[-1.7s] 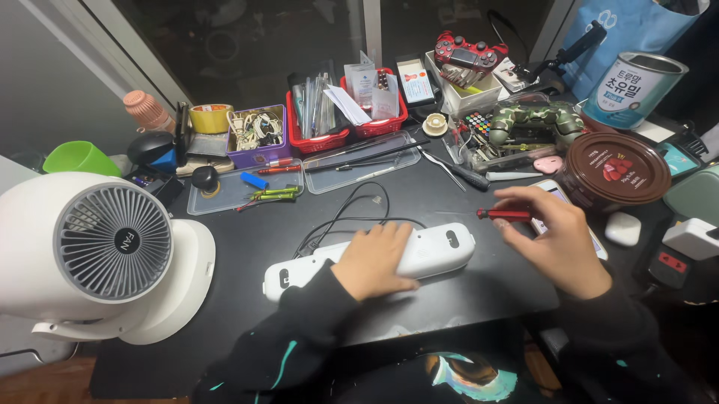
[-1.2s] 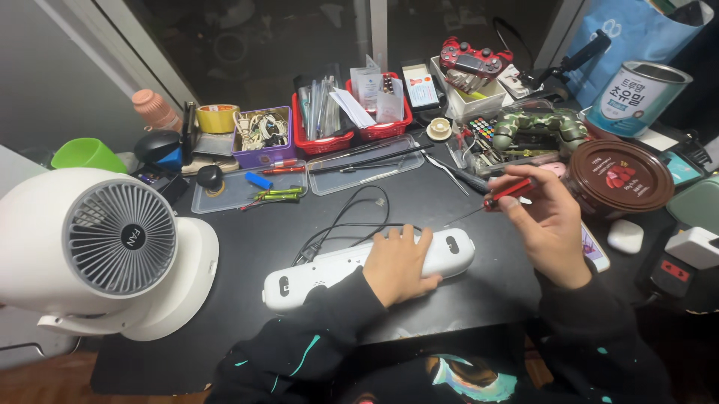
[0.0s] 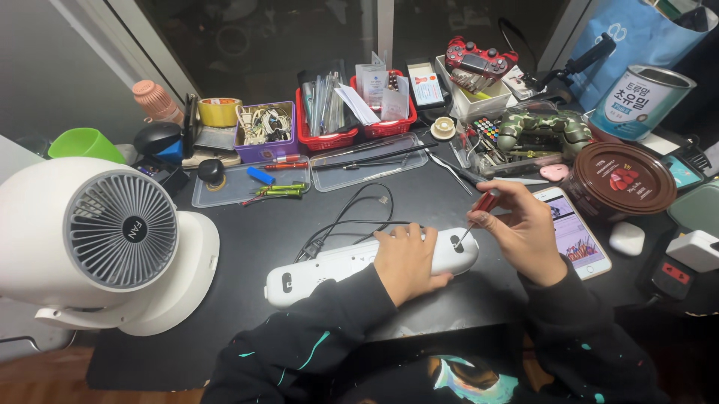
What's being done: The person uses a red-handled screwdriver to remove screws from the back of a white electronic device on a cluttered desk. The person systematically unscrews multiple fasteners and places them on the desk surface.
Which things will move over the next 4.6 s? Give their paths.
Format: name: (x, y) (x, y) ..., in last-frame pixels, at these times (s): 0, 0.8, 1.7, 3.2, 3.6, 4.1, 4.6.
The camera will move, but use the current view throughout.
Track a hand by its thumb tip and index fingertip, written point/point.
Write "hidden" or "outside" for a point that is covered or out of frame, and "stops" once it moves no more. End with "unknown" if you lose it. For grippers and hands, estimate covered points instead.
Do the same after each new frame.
red-handled screwdriver: (480, 209) (476, 211) (472, 219) (469, 225) (473, 222) stops
right hand: (473, 212)/(480, 186) (468, 215)/(477, 190) (463, 227)/(471, 203) (464, 226)/(466, 202) stops

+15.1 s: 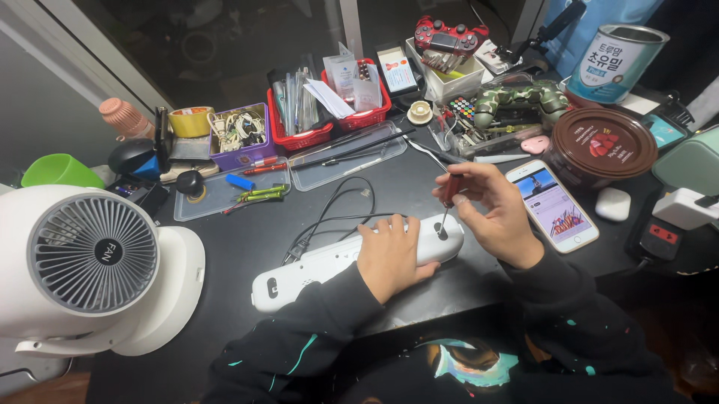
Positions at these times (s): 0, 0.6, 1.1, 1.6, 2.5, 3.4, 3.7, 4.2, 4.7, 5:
red-handled screwdriver: (449, 195) (447, 194) (446, 195) (447, 194) (449, 196) (452, 200) (452, 198) (462, 185) (475, 185) (470, 186)
left hand: (434, 265)/(407, 225) (434, 266)/(407, 225) (433, 266)/(407, 225) (433, 265)/(407, 225) (434, 264)/(406, 224) (434, 265)/(406, 224) (435, 265)/(407, 224) (436, 265)/(407, 225) (441, 237)/(427, 214) (432, 229)/(423, 227)
right hand: (454, 197)/(450, 168) (451, 194)/(444, 169) (451, 193)/(445, 170) (451, 192)/(444, 170) (452, 191)/(439, 171) (442, 204)/(441, 180) (445, 200)/(443, 172) (458, 184)/(466, 155) (476, 178)/(492, 145) (472, 181)/(487, 150)

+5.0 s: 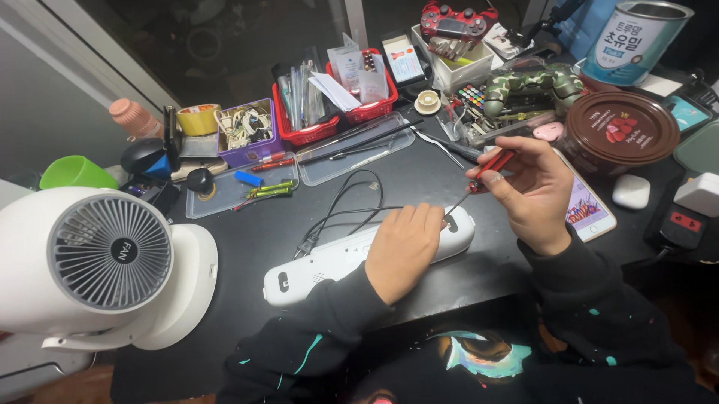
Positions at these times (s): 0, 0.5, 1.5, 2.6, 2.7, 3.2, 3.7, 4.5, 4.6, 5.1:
red-handled screwdriver: (481, 177) (486, 168) (463, 167) (459, 171) (456, 174) (444, 187) (444, 191) (440, 196) stops
left hand: (442, 221)/(434, 220) (387, 208)/(393, 199) (315, 178)/(318, 164) (386, 255)/(368, 208) (401, 276)/(375, 210) (411, 269)/(386, 226) stops
right hand: (483, 172)/(499, 139) (491, 158)/(509, 129) (464, 159)/(469, 134) (459, 166)/(469, 137) (455, 171)/(467, 139) (438, 187)/(443, 158) (433, 197)/(438, 170) (431, 203)/(432, 182) (430, 205)/(433, 183) (429, 200)/(429, 179)

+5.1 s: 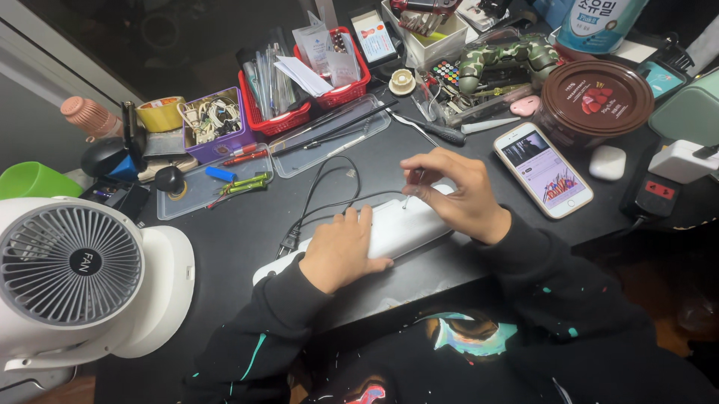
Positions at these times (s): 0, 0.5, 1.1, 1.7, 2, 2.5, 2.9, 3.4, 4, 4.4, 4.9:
right hand: (404, 185)/(401, 164) (407, 185)/(398, 154) (418, 176)/(404, 152) (403, 185)/(398, 161) (406, 181)/(399, 150) (410, 178)/(404, 146) (414, 177)/(405, 151) (402, 184)/(400, 152) (415, 173)/(405, 145) (404, 177)/(398, 154) (412, 173)/(399, 150)

